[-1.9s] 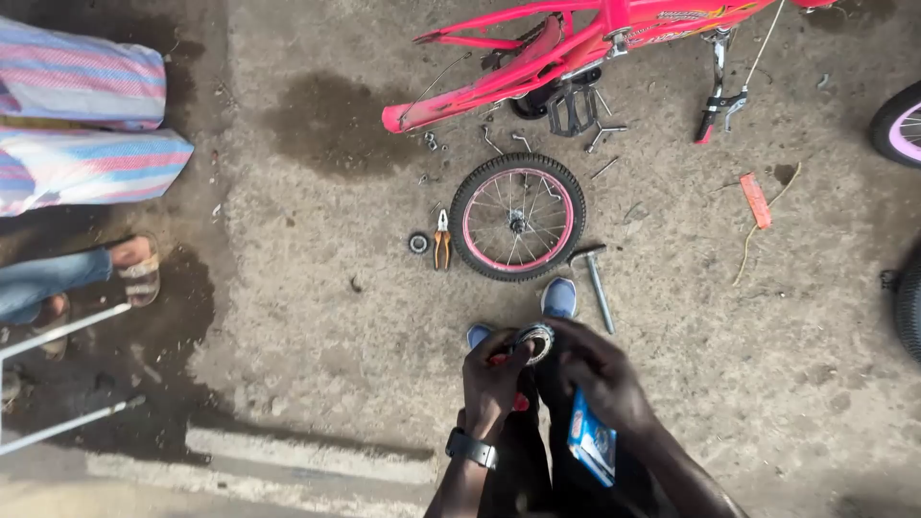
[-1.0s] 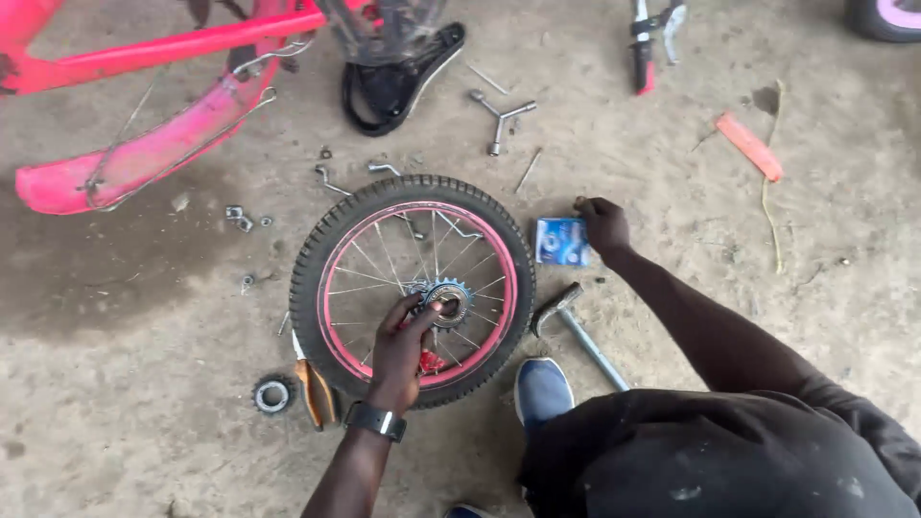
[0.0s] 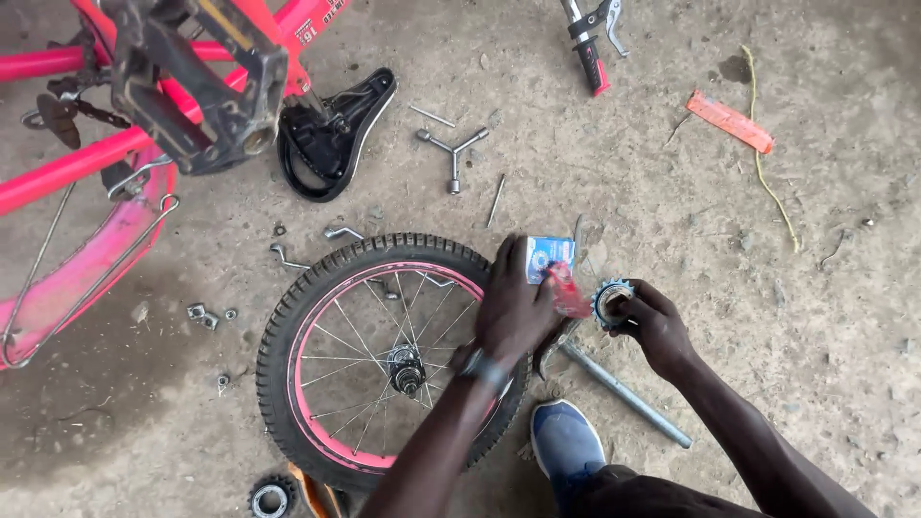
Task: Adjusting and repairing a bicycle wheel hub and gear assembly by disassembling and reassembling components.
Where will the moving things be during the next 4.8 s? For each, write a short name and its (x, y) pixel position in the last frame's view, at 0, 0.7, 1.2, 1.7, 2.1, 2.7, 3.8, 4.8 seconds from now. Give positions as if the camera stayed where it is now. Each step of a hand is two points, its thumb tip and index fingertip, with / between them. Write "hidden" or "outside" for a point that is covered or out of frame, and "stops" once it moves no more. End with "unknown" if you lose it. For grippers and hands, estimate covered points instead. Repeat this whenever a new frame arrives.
small bicycle wheel with pink rim: (394, 366) (394, 366) (394, 366) (394, 366) (394, 366) (394, 366) (395, 364) (206, 486)
shiny blue-silver freewheel sprocket: (614, 305) (425, 434) (482, 499) (482, 477) (448, 444) (400, 408) (520, 245) (477, 330)
red plastic wrapper: (566, 291) (593, 289) (554, 298) stops
claw hammer with metal handle: (604, 380) (604, 380) (605, 381) (600, 364) (585, 363) stops
left hand: (549, 283)/(527, 236) (421, 440)/(423, 419) (500, 460)/(489, 482) (494, 444)/(494, 465) (439, 445)/(445, 437) (380, 435)/(367, 423) (301, 446)/(274, 440) outside
right hand: (620, 304)/(613, 292) (581, 300)/(595, 274) (586, 340)/(552, 316) (572, 319)/(560, 305) (529, 376)/(509, 357) (401, 417)/(390, 396) (535, 257)/(537, 238) (478, 337)/(482, 321)

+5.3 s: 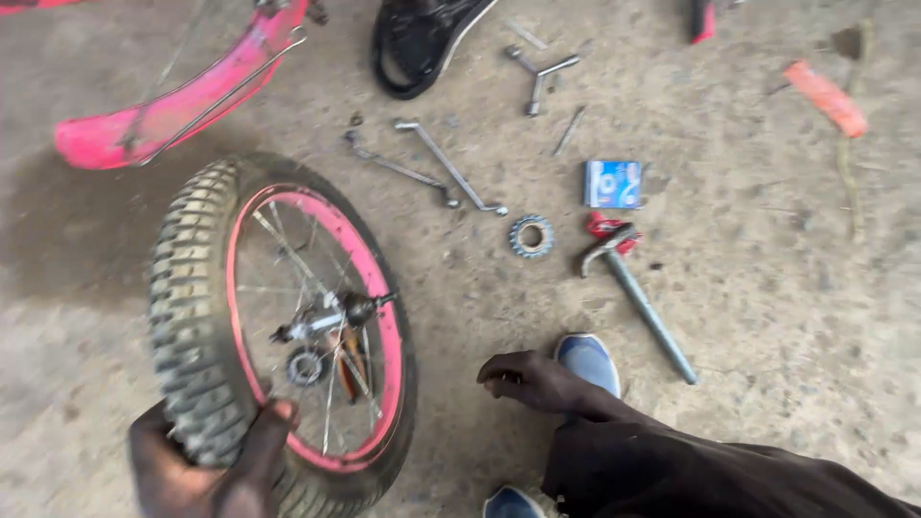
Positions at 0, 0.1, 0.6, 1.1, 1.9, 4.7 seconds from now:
small bicycle wheel with pink rim: (291, 331) (300, 320) (458, 323) (294, 370) hidden (530, 250)
dark worn freewheel sprocket: (304, 367) (304, 367) (304, 367) (311, 352) (324, 324) (524, 172)
left hand: (285, 405)/(209, 404) (307, 408)/(212, 389) (497, 390)/(429, 341) outside unknown
right hand: (489, 386)/(481, 385) (509, 353)/(501, 348) (562, 325)/(551, 322) (487, 366)/(481, 357) (323, 353)/(315, 338) outside/(773, 444)

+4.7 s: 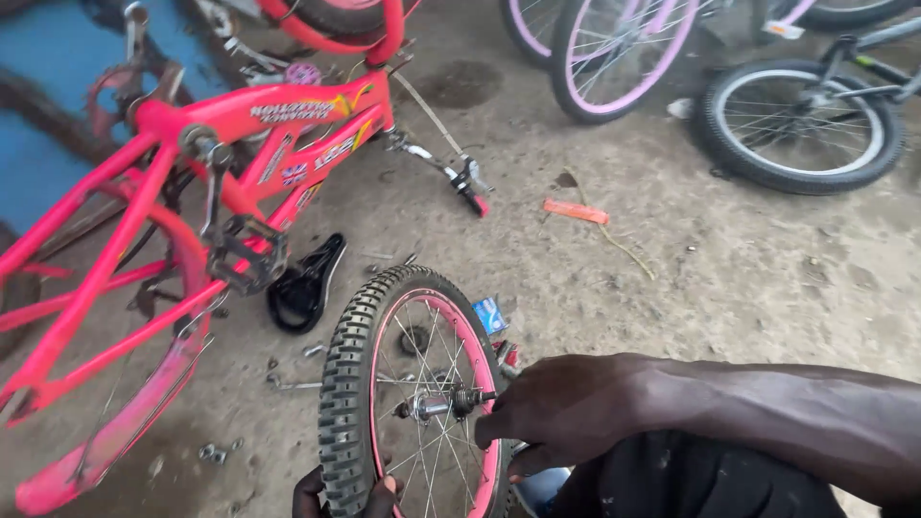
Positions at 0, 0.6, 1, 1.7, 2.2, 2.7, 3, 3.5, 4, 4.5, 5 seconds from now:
small bicycle wheel with pink rim: (417, 403) (341, 498) outside outside outside stops
left hand: (389, 484)/(340, 483) outside outside outside outside/(253, 514) (277, 510)/(257, 505) (289, 501)/(265, 503) (282, 506)/(259, 505) (280, 512)/(256, 511) (275, 515)/(251, 513) outside/(251, 517)
right hand: (517, 480)/(492, 446) outside/(425, 514) outside/(396, 511) (413, 491)/(392, 476) (353, 488)/(346, 478) (355, 481)/(353, 477) (367, 460)/(367, 464) (365, 469)/(355, 460) (372, 464)/(372, 461) (359, 479)/(348, 470) (355, 487)/(363, 479)

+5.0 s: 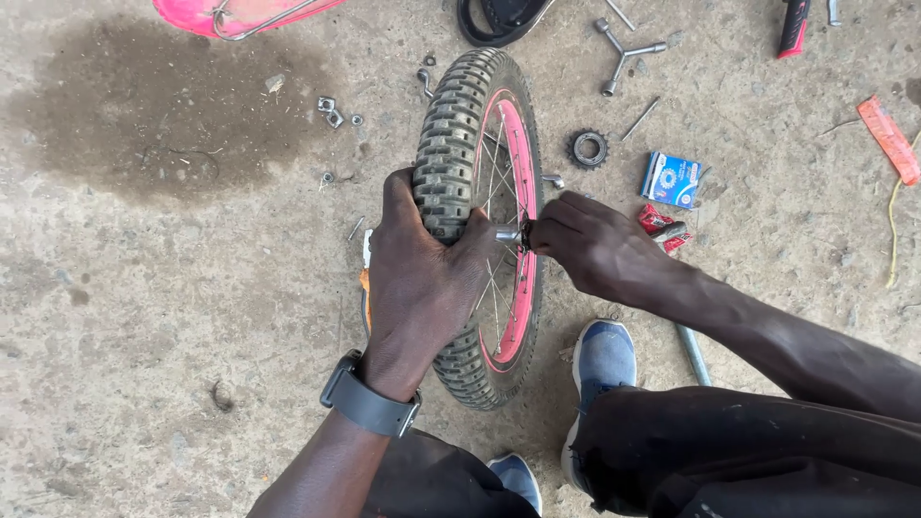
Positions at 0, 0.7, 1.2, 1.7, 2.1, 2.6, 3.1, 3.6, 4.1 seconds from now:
small bicycle wheel with pink rim: (479, 230) (475, 228) (478, 226) (476, 225) (469, 222) (464, 225) (464, 227) (450, 227) (422, 237)
left hand: (474, 213)/(431, 186) (469, 214)/(429, 189) (470, 214)/(428, 190) (457, 212)/(422, 188) (445, 210)/(420, 190) (431, 209)/(401, 188) (417, 217)/(392, 200) (394, 222)/(376, 204) (320, 247)/(320, 231)
right hand: (527, 243)/(534, 241) (525, 250)/(539, 236) (576, 225)/(582, 226) (617, 231)/(618, 224) (694, 184)/(703, 188) (592, 310)/(595, 302) (510, 256)/(514, 250) (613, 268)/(610, 263) (789, 167)/(775, 170)

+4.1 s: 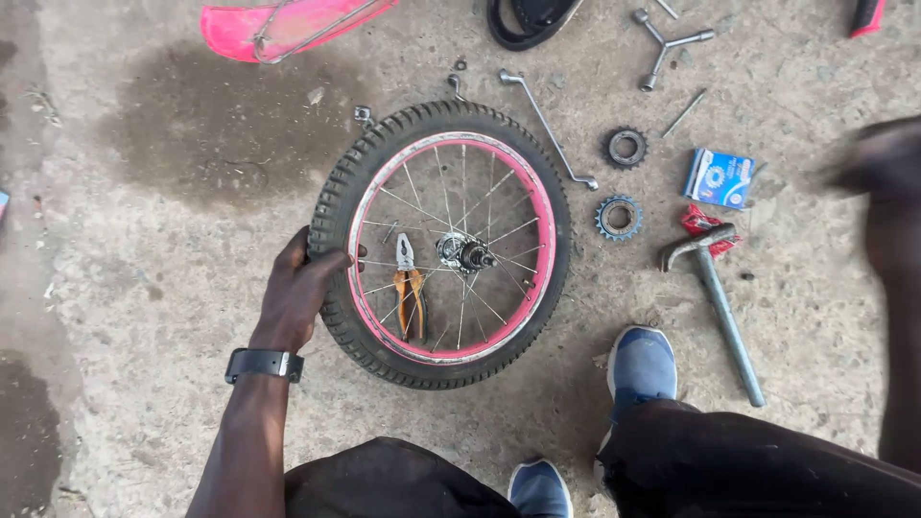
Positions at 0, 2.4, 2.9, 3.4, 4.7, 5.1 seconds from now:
small bicycle wheel with pink rim: (443, 246) hidden hidden (645, 106) (422, 427) (415, 407)
yellow string: outside outside outside (758, 105) (567, 344) (577, 373)
right hand: (849, 164)/(833, 168) outside outside (827, 147)/(833, 133) (457, 240)/(460, 229) (472, 286)/(457, 244)

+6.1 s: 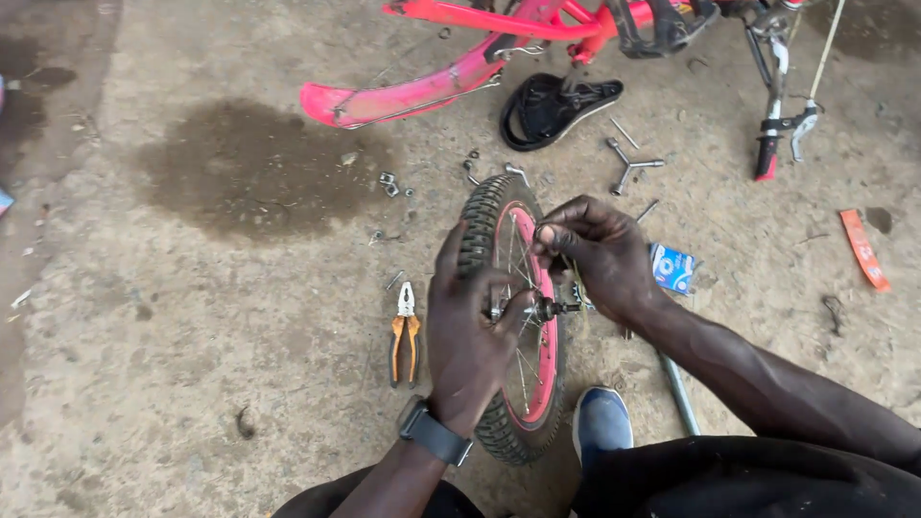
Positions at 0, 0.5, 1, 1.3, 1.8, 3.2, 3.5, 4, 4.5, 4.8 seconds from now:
small bicycle wheel with pink rim: (515, 317) (520, 298) (530, 292) (518, 292) (501, 286) (484, 297) (493, 298) stops
yellow string: (577, 281) (563, 303) hidden hidden hidden hidden hidden hidden hidden hidden
left hand: (530, 291)/(515, 283) (506, 281)/(480, 224) (521, 285)/(503, 226) (497, 290)/(479, 231) (452, 290)/(441, 234) (413, 275)/(392, 246) (428, 269)/(398, 242) (442, 267)/(410, 238) (446, 257)/(413, 228) (446, 262)/(416, 233)
right hand: (542, 229)/(547, 228) (564, 298)/(557, 291) (557, 307)/(556, 298) (551, 300)/(553, 291) (530, 301)/(524, 298) (528, 316)/(523, 307) (537, 309)/(531, 304) (528, 300)/(525, 298) (528, 293)/(527, 298) (518, 281)/(523, 280)

